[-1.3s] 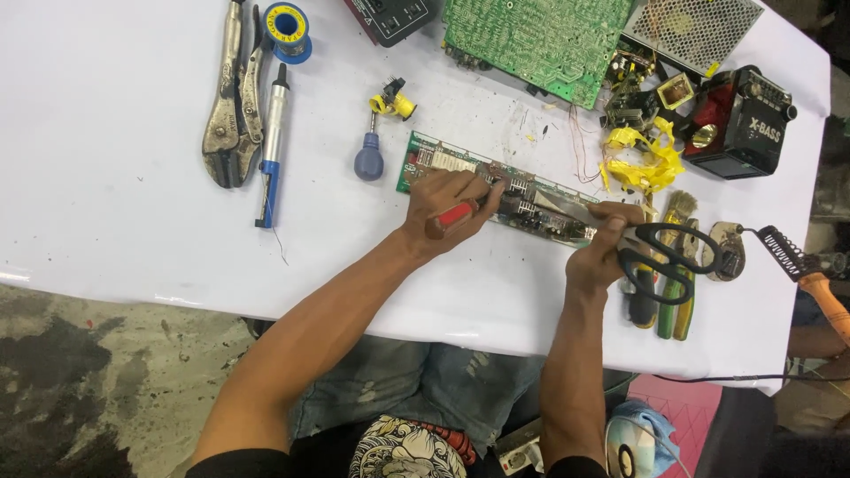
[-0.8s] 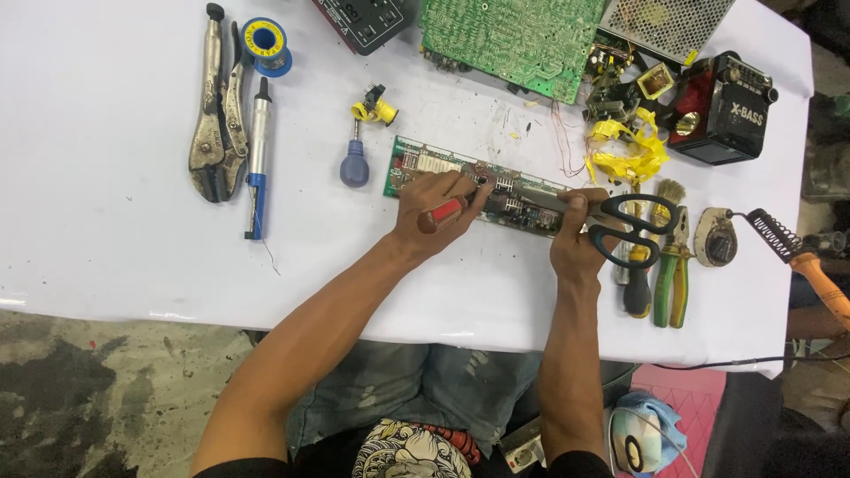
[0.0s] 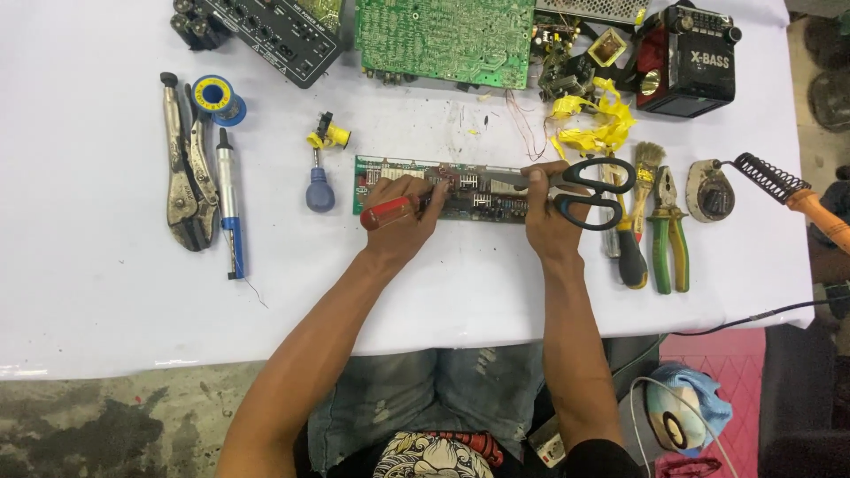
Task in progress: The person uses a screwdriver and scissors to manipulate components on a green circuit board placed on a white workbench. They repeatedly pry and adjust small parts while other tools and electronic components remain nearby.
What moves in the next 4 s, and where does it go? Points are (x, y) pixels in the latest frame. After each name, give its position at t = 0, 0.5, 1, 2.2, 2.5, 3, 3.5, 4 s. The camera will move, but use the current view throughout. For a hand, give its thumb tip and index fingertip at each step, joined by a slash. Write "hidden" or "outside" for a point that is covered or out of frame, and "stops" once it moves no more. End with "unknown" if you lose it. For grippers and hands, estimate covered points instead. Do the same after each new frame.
black-handled scissors: (554, 189) (572, 188) (593, 189) (611, 186) (600, 187) (581, 188) (557, 195) (559, 195)
right hand: (536, 168)/(525, 174) (561, 167)/(544, 170) (583, 169)/(568, 175) (601, 166)/(578, 177) (594, 168)/(570, 177) (567, 166)/(546, 175) (540, 176)/(523, 180) (541, 175)/(522, 182)

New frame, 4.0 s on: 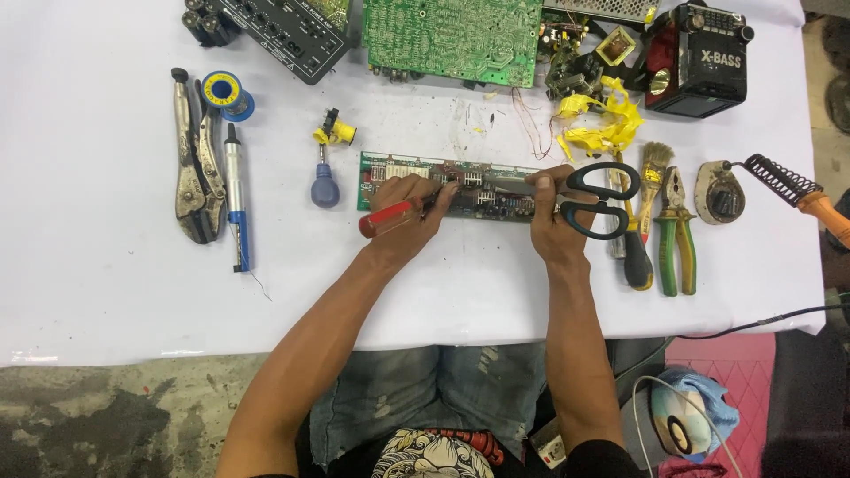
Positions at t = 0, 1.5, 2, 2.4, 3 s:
red-handled screwdriver: (394, 215) (462, 196) (472, 207) (460, 201) (391, 240)
black-handled scissors: (562, 194) (620, 208) (619, 210) (618, 211) (580, 246)
left hand: (454, 192)/(439, 195) (513, 189)/(493, 196) (515, 192)/(498, 201) (504, 185)/(488, 193) (428, 196)/(408, 206)
right hand: (545, 174)/(525, 181) (607, 188)/(587, 195) (604, 191)/(579, 199) (611, 191)/(586, 187) (592, 228)/(571, 212)

